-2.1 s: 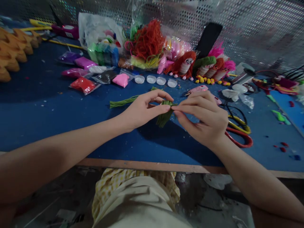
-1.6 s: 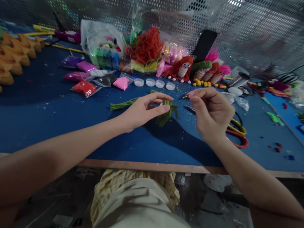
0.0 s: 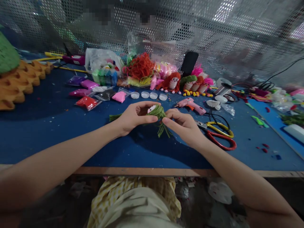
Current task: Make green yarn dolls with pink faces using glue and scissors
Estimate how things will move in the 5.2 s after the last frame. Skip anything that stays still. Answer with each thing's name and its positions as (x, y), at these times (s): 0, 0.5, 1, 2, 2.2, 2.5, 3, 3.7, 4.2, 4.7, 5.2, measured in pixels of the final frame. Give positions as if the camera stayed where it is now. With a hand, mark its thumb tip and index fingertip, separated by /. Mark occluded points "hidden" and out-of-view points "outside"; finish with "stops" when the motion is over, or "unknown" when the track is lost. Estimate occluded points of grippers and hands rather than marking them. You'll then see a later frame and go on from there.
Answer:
left hand: (159, 121)/(160, 105) (163, 128)/(163, 110) (164, 124)/(161, 107) (161, 118)/(160, 104) (161, 118)/(161, 107) (161, 117)/(161, 108) (158, 113)/(159, 106) (163, 120)/(163, 111) (165, 127)/(165, 111) (164, 126)/(164, 112) (162, 127)/(164, 113)
right hand: (162, 119)/(164, 126) (164, 119)/(167, 129) (166, 114)/(165, 125) (168, 113)/(165, 111) (162, 115)/(161, 116) (159, 120)/(160, 121) (159, 121)/(162, 126) (162, 117)/(160, 120) (161, 120)/(165, 124) stops

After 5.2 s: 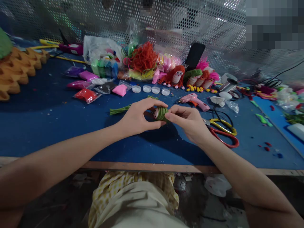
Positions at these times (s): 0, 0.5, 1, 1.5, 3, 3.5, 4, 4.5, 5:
green yarn doll with pink face: (160, 114) (158, 113) (161, 126) stops
pink hot glue gun: (192, 99) (192, 98) (192, 97) (196, 84) (198, 104) stops
short green yarn strand: hidden hidden hidden hidden (142, 103) (156, 102) (161, 106) (162, 108) (160, 104)
left hand: (164, 123)/(166, 108) (163, 122)/(163, 104) (167, 134)/(164, 121) (166, 139)/(166, 125) (140, 100)/(141, 101) (151, 99)/(150, 101) (157, 108)/(157, 108) (156, 109)/(157, 109) (155, 102)/(157, 103)
right hand: (164, 115)/(167, 119) (182, 96)/(177, 104) (192, 102)/(195, 100) (200, 91)/(199, 81) (191, 92)/(189, 89) (179, 97)/(175, 98) (168, 107)/(161, 106) (170, 108)/(170, 110) (167, 107)/(165, 108)

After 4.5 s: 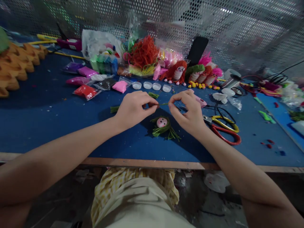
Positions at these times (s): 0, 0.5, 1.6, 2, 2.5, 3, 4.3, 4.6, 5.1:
short green yarn strand: (162, 104) (161, 100) (147, 103) (165, 101) (166, 106) (168, 104) (169, 106) (168, 105) (165, 105)
left hand: (156, 106)/(158, 106) (156, 98)/(157, 100) (140, 101)/(142, 104) (164, 104)/(164, 102) (174, 113)/(170, 112) (173, 112)/(168, 112) (172, 108)/(169, 113) (170, 109)/(168, 104) (165, 108)/(164, 107)
right hand: (172, 104)/(171, 107) (168, 104)/(166, 105) (182, 95)/(175, 91) (172, 100)/(166, 100) (168, 104)/(167, 105) (169, 104)/(170, 97) (171, 104)/(172, 101) (168, 106)/(169, 103) (167, 108)/(164, 103)

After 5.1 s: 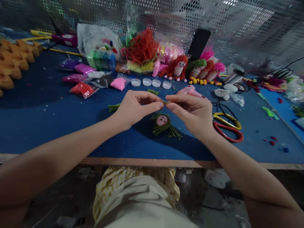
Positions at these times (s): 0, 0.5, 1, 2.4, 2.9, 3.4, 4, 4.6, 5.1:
green yarn doll with pink face: (162, 123) (162, 123) (162, 123) (157, 120) (167, 110) (168, 107) (167, 104) (156, 111) (156, 113)
pink hot glue gun: (190, 91) (190, 91) (190, 91) (190, 91) (190, 91) (190, 91) (190, 91) (189, 90) (209, 75)
short green yarn strand: (165, 103) (165, 111) (169, 106) hidden hidden hidden hidden hidden hidden
left hand: (165, 105)/(163, 105) (165, 114)/(164, 118) (171, 111)/(170, 104) (159, 106)/(156, 108) (161, 116)/(165, 118) (162, 108)/(164, 112) (161, 111)/(165, 116) (155, 123)/(163, 99) (152, 126)/(158, 106)
right hand: (167, 105)/(164, 100) (168, 114)/(161, 111) (171, 107)/(167, 108) (160, 126)/(158, 113) (165, 119)/(170, 98) (163, 116)/(179, 88) (165, 118)/(172, 87) (189, 97)/(192, 98) (197, 88)/(212, 73)

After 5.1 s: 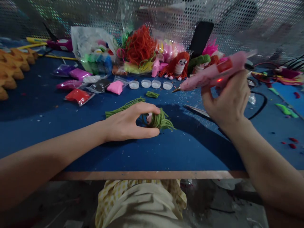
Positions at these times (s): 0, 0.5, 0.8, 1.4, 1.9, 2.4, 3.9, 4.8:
green yarn doll with pink face: (156, 119) (157, 120) (157, 121) (157, 121) (157, 121) (157, 115) (155, 104) (162, 122)
pink hot glue gun: (216, 73) (223, 87) (218, 88) (215, 88) (217, 88) (215, 75) (194, 90) (194, 90)
short green yarn strand: hidden hidden hidden hidden hidden hidden (195, 113) (172, 119)
left hand: (153, 133)/(158, 111) (153, 135)/(159, 112) (153, 134)/(158, 112) (153, 134)/(158, 113) (153, 133)/(156, 112) (155, 128)/(156, 111) (154, 115)/(155, 115) (164, 134)/(164, 118)
right hand: (202, 88)/(219, 70) (196, 103)/(210, 82) (194, 103)/(207, 80) (197, 102)/(207, 79) (200, 101)/(211, 78) (201, 91)/(222, 68) (191, 103)/(195, 105) (176, 117)/(170, 122)

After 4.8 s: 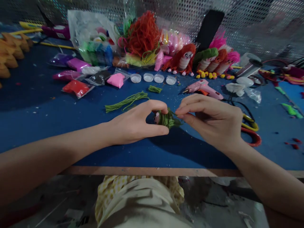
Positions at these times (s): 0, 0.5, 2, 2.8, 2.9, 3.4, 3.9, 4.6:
green yarn doll with pink face: (165, 118) (165, 119) (166, 123) (169, 123) (166, 119) (158, 116) (160, 125) (160, 124)
left hand: (166, 131)/(166, 114) (166, 131)/(167, 117) (166, 136)/(168, 114) (159, 136)/(160, 129) (159, 134)/(160, 110) (153, 127)/(165, 87) (151, 136)/(170, 97) (152, 135)/(170, 97)
right hand: (181, 113)/(175, 118) (179, 119)/(184, 120) (197, 129)/(174, 123) (194, 106)/(200, 96) (190, 102)/(197, 90) (191, 100)/(186, 97) (177, 127)/(170, 125) (178, 127)/(168, 127)

